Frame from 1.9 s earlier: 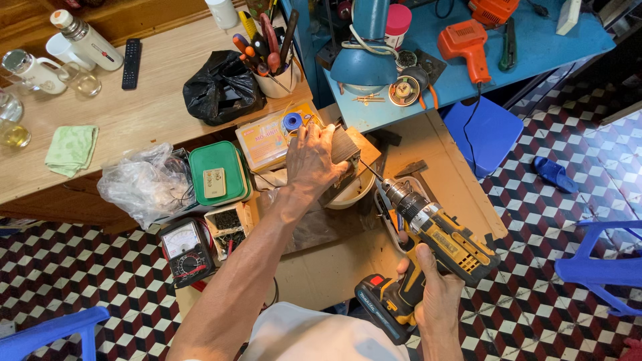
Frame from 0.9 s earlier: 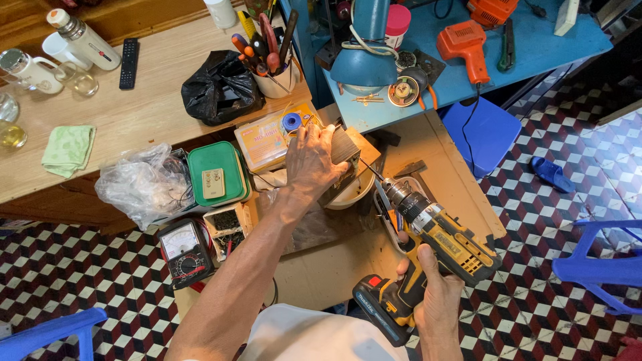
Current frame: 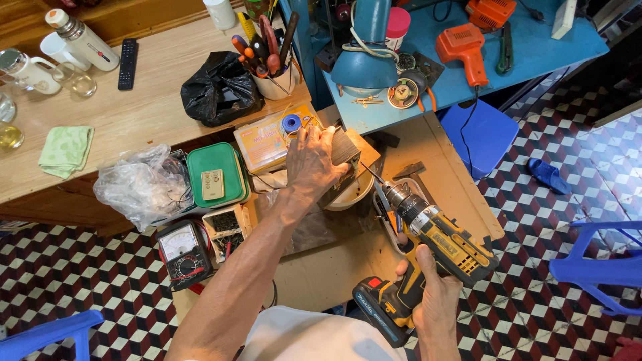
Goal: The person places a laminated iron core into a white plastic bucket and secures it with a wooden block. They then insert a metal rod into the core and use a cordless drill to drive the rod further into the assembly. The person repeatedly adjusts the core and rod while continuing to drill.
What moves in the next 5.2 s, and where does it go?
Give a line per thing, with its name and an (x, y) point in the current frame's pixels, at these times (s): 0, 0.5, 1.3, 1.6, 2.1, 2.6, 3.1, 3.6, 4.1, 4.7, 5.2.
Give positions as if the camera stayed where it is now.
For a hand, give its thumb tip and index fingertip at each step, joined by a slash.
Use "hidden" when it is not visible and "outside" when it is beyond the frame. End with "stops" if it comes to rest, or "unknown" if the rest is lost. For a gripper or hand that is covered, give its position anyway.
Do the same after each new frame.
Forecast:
yellow and black cordless drill: (439, 244) (438, 244) (425, 244) (424, 244) (425, 243) (426, 242) (425, 239) (426, 235) (423, 238) (425, 231) (425, 230)
left hand: (349, 169)/(333, 130) (348, 170)/(333, 131) (345, 170)/(332, 132) (343, 170)/(331, 134) (346, 172)/(333, 134) (346, 171)/(331, 130) (348, 173)/(332, 130) (351, 189)/(328, 126) (340, 179)/(326, 132) stops
right hand: (423, 250)/(426, 238) (422, 246)/(424, 233) (419, 248)/(405, 235) stops

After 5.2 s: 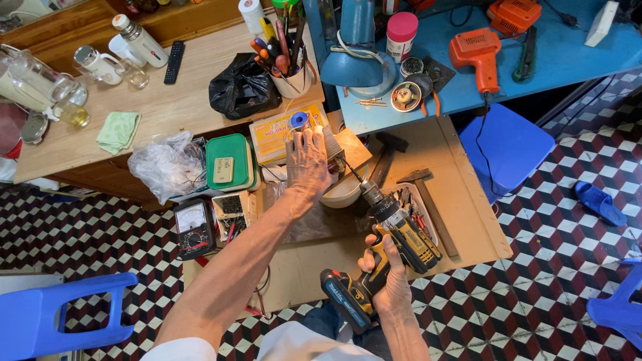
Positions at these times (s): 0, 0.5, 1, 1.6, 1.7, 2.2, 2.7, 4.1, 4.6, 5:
yellow and black cordless drill: (397, 234) (398, 231) (396, 228) (397, 225) (396, 225) (387, 224) (359, 223) (412, 231) (415, 210) (426, 202)
laminated iron transformer core: (328, 148) (325, 147) (326, 145) (327, 146) (325, 147) (322, 158) (318, 160) (324, 159) stops
left hand: (325, 173)/(316, 134) (322, 163)/(316, 127) (324, 165)/(314, 132) (337, 172)/(316, 130) (338, 171)/(316, 131) (326, 145)/(317, 133) (316, 137)/(321, 133) (322, 149)/(324, 139) (322, 149)/(325, 141) (320, 205)/(287, 152)
right hand: (387, 240)/(382, 233) (383, 239)/(388, 229) (384, 238)/(388, 230) (382, 238)/(387, 228) (381, 238)/(386, 228) (383, 240)/(388, 225) (383, 245)/(388, 230) (422, 257)/(430, 251) (434, 236)/(437, 232) (432, 224)/(429, 219)

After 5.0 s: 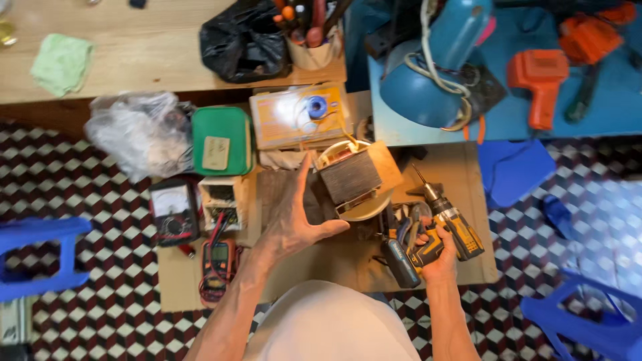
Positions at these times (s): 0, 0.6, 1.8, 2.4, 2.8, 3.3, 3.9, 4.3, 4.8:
yellow and black cordless drill: (449, 227) (431, 234) (438, 242) stops
thin metal rod: hidden hidden hidden (404, 152) (403, 204) (383, 227) (358, 229) (359, 217) (356, 220)
right hand: (437, 230)/(433, 221) (411, 244)/(412, 264) (412, 122)/(403, 111) (413, 166)/(411, 145) (406, 227)/(409, 189) (381, 241)/(389, 215) (379, 236)/(382, 226) (375, 233)/(371, 227) (369, 232)/(364, 228)

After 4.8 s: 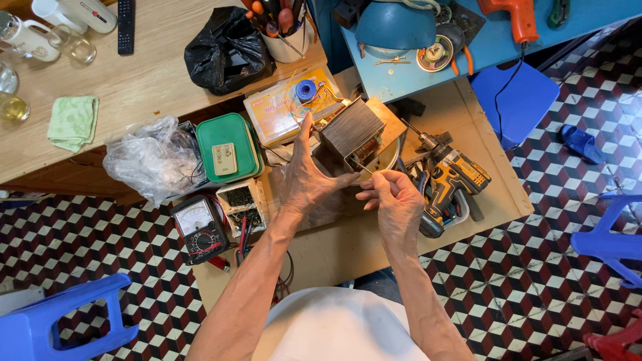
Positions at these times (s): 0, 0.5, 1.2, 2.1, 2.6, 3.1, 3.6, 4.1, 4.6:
right hand: (379, 175)/(374, 174) (363, 182)/(369, 178) (367, 182)/(369, 180) (365, 166)/(365, 156) (370, 172)/(369, 171) (364, 168)/(364, 169) (355, 163)/(356, 163) (363, 171)/(362, 169) (360, 161)/(361, 167)

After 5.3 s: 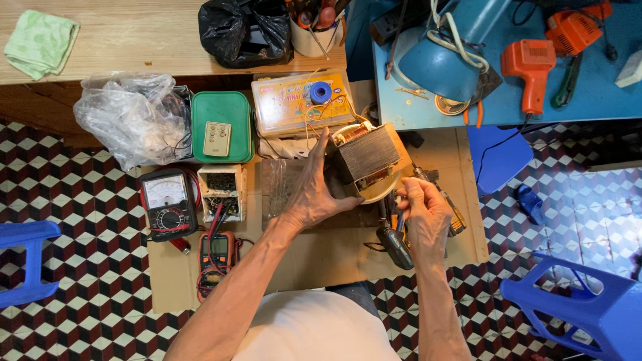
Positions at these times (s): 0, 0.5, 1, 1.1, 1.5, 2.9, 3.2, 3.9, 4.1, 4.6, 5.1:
left hand: (362, 206)/(325, 128) (360, 208)/(316, 137) (356, 208)/(321, 137) (355, 206)/(321, 137) (365, 207)/(319, 137) (367, 185)/(332, 182) (367, 213)/(310, 142) (359, 211)/(318, 141) (357, 213)/(317, 142) (359, 211)/(317, 139) (359, 208)/(324, 131)
right hand: (411, 180)/(403, 178) (374, 186)/(363, 132) (376, 185)/(357, 135) (374, 185)/(357, 134) (374, 182)/(356, 133) (373, 182)/(355, 134) (377, 190)/(366, 129) (380, 174)/(393, 155) (360, 177)/(379, 156) (362, 173)/(378, 161) (373, 170)/(380, 158)

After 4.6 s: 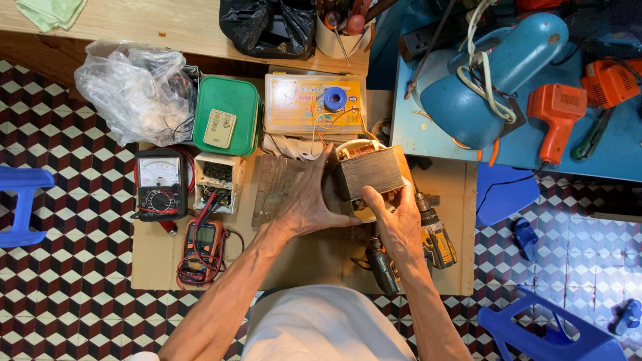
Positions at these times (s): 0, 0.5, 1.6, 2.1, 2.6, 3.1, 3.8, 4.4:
yellow and black cordless drill: (433, 240) (433, 240) (433, 240) (433, 240) (433, 240) (433, 240) (431, 236) (422, 347)
laminated iron transformer core: (370, 173) (377, 175) (367, 175) (364, 176) (363, 171) (367, 172) (361, 170) (363, 162)
left hand: (355, 226)/(325, 143) (355, 224)/(333, 138) (350, 224)/(327, 143) (351, 229)/(322, 136) (333, 189)/(322, 161) (347, 189)/(320, 152) (342, 213)/(324, 135) (346, 205)/(319, 122)
right hand: (366, 190)/(385, 177) (378, 191)/(387, 175) (369, 193)/(384, 169) (368, 193)/(375, 174) (400, 195)/(387, 179) (432, 235)/(422, 233) (400, 237)/(407, 233) (400, 334)/(406, 302)

